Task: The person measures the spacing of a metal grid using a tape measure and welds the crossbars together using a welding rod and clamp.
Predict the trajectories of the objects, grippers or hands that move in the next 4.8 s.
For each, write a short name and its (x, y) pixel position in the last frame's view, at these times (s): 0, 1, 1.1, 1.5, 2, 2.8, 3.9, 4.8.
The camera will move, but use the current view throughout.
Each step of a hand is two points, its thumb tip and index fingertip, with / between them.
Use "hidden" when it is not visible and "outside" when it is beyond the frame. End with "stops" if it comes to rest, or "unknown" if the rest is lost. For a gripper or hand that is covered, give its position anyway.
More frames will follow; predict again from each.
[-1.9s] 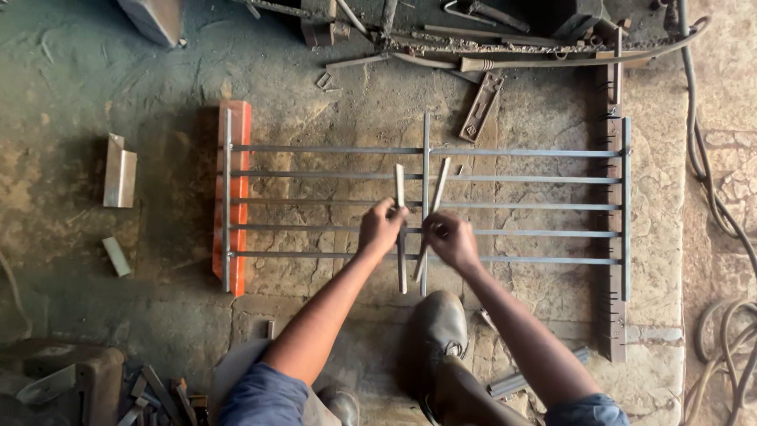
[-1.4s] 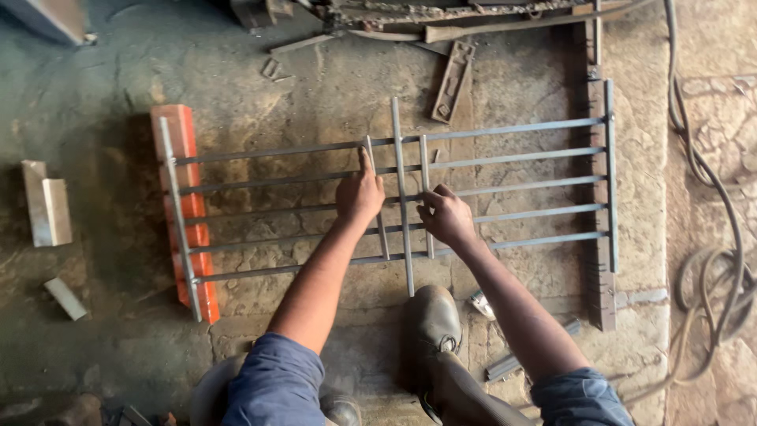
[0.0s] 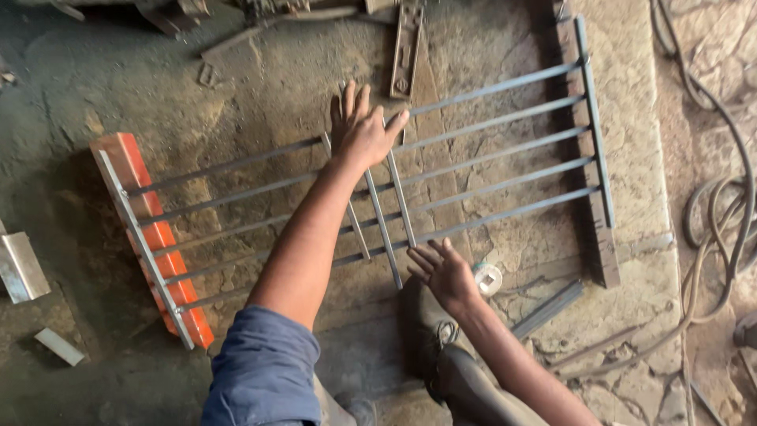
short square steel bar: (348, 199) (344, 194) (345, 193) (349, 209) (349, 209) (349, 209) (318, 224) (342, 241)
short square steel bar: (400, 192) (401, 186) (402, 186) (399, 216) stops
green and white tape measure: (487, 279) (487, 279) (487, 279) (487, 279) (461, 270) (436, 310) (499, 145) (478, 146)
left hand: (407, 113)/(381, 110) (402, 108)/(375, 118) (403, 107)/(376, 115) (391, 119)/(368, 98) (372, 210)/(383, 211) (423, 336)/(417, 337) (325, 235)/(283, 226) (346, 251)/(333, 236)
right hand: (448, 240)/(429, 240) (468, 223)/(444, 234) (466, 222)/(447, 232) (459, 264)/(468, 240) (467, 309)/(479, 272) (457, 400)/(468, 378) (501, 175)/(471, 168) (473, 162)/(445, 160)

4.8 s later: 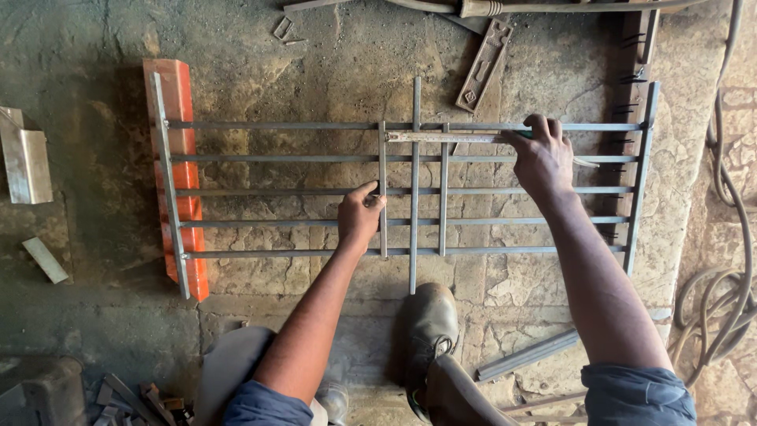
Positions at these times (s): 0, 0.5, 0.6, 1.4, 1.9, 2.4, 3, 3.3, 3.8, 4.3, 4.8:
green and white tape measure: (524, 138) (521, 136) (521, 138) (531, 195) (503, 249) (501, 248) (502, 251) (509, 246) (520, 140) (516, 139) (512, 185)
right hand: (526, 145)/(500, 137) (524, 142)/(499, 134) (524, 143)/(498, 136) (537, 198)/(512, 192) (509, 258)/(483, 248) (506, 257)/(482, 248) (506, 260)/(480, 251) (508, 250)/(483, 249) (527, 145)/(497, 138) (519, 147)/(493, 138) (501, 194)/(500, 180)

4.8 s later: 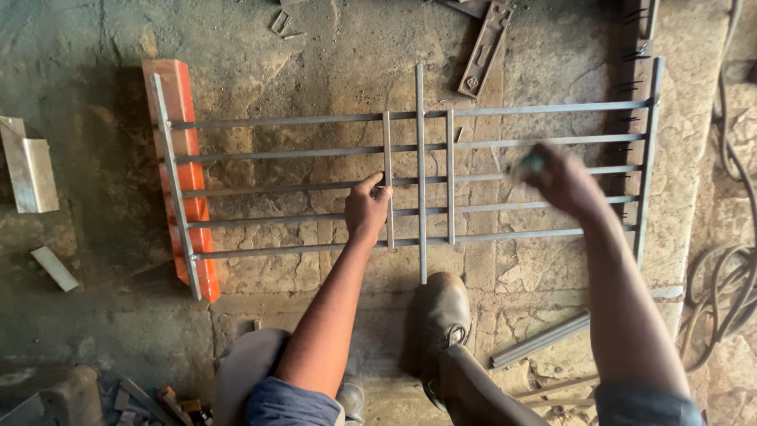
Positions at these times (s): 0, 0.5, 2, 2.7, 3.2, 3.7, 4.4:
short square steel bar: (389, 179) (375, 174) (379, 185) (354, 176) hidden hidden (393, 192)
green and white tape measure: (529, 164) (481, 315) stops
welding electrode holder with rod: hidden hidden hidden outside outside outside (546, 309)
left hand: (392, 188)/(381, 174) (378, 186)/(367, 174) (378, 193)/(368, 180) (356, 190)/(348, 187) unknown
right hand: (519, 174)/(518, 160) (443, 203)/(430, 174) (389, 153)/(367, 96) (571, 410)/outside outside outside (528, 310)/(550, 249)

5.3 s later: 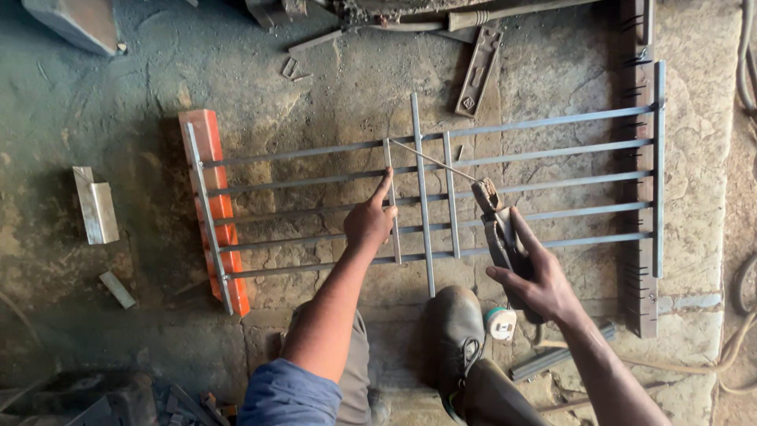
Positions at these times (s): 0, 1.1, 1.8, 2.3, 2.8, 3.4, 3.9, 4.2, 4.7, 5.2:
short square steel bar: (393, 201) (397, 208) (484, 166) stops
welding electrode holder with rod: (506, 246) (588, 307) (525, 297) (526, 289) (527, 290) (583, 292) (743, 180) (720, 152) (721, 151) (709, 149)
left hand: (396, 210)/(388, 168) (399, 214)/(389, 172) (513, 238)/(530, 235) (504, 240)/(527, 230) (503, 231)/(528, 222) (537, 250)/(567, 215) (500, 225)/(507, 185) (471, 228)/(468, 191) (468, 226)/(460, 190) (460, 222)/(452, 188)
right hand: (493, 273)/(519, 213) (579, 327)/(580, 273) (502, 316)/(520, 284) (505, 297)/(521, 277) (506, 298)/(521, 280) (557, 302)/(573, 263) (689, 178)/outside (670, 153)/(740, 140) (664, 161)/(735, 140) (654, 157)/(732, 138)

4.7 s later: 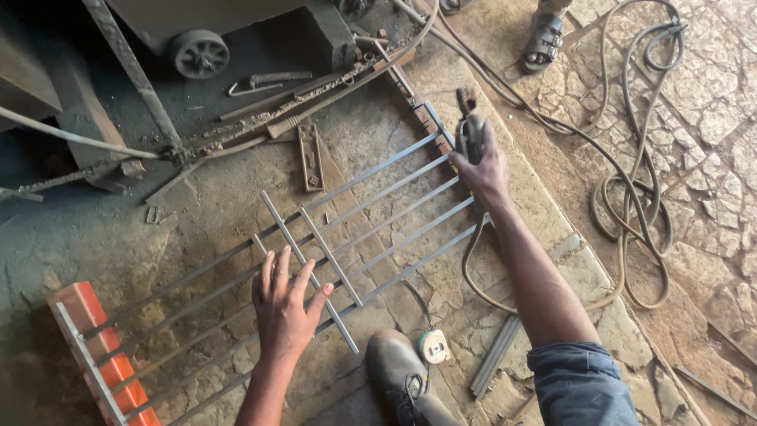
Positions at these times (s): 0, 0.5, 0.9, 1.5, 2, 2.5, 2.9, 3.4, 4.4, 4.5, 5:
short square steel bar: (261, 246) (261, 246) (261, 246) (261, 246) (261, 246) (261, 246) (261, 246) (261, 246) (261, 246) (261, 246) (274, 271)
welding electrode holder with rod: (471, 138) (464, 140) (452, 151) (465, 159) (476, 159) (474, 159) (472, 160) (469, 154) (466, 170) (468, 160) (396, 252)
left hand: (331, 286)/(312, 260) (326, 286)/(308, 262) (326, 284)/(306, 261) (322, 277)/(303, 254) (321, 272)/(302, 249) (331, 269)/(311, 245) (331, 272)/(312, 250) (332, 277)/(311, 253) (333, 279)/(312, 259) (322, 280)/(301, 257) (298, 279)/(267, 230)
right hand: (451, 160)/(486, 123) (446, 160)/(484, 123) (443, 181)/(470, 132) (445, 169)/(476, 141) (453, 168)/(485, 138) (452, 167)/(487, 141) (451, 169)/(484, 147) (444, 166)/(486, 138) (447, 172)/(463, 145) (451, 168)/(461, 154) (388, 261)/(392, 230)

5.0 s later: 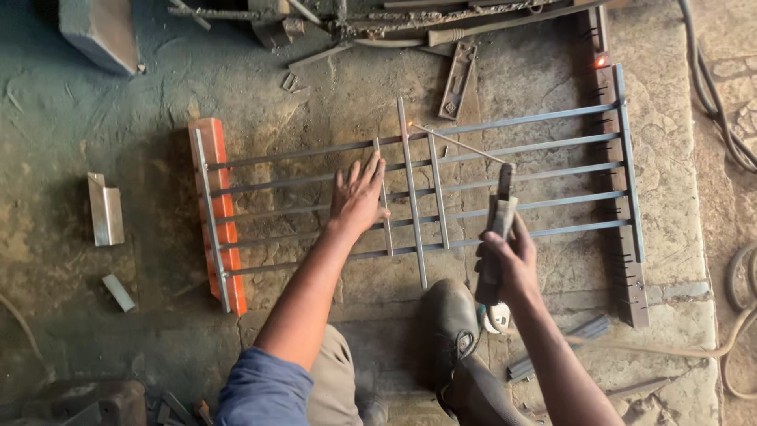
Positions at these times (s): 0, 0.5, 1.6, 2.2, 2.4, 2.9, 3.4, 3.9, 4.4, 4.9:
short square steel bar: (384, 196) (382, 194) (383, 193) (381, 194) (381, 196) (380, 195) (380, 196) (371, 190) (364, 192) (357, 195)
welding electrode holder with rod: (499, 233) (479, 231) (470, 226) (467, 228) (465, 228) (466, 228) (479, 226) (602, 275) (376, 368) (375, 358)
left hand: (387, 215)/(381, 157) (387, 220)/(377, 159) (387, 223)/(380, 164) (388, 221)/(379, 170) (387, 222)/(378, 167) (385, 218)/(378, 165) (381, 215)/(379, 163) (376, 189)/(377, 184) (376, 189)/(380, 198) (376, 197)/(377, 206)
right hand: (489, 237)/(503, 210) (461, 240)/(493, 204) (453, 238)/(479, 201) (452, 240)/(479, 203) (450, 240)/(476, 201) (451, 241)/(478, 204) (466, 238)/(492, 201) (600, 311)/(635, 239) (394, 399)/(377, 353) (388, 384)/(373, 341)

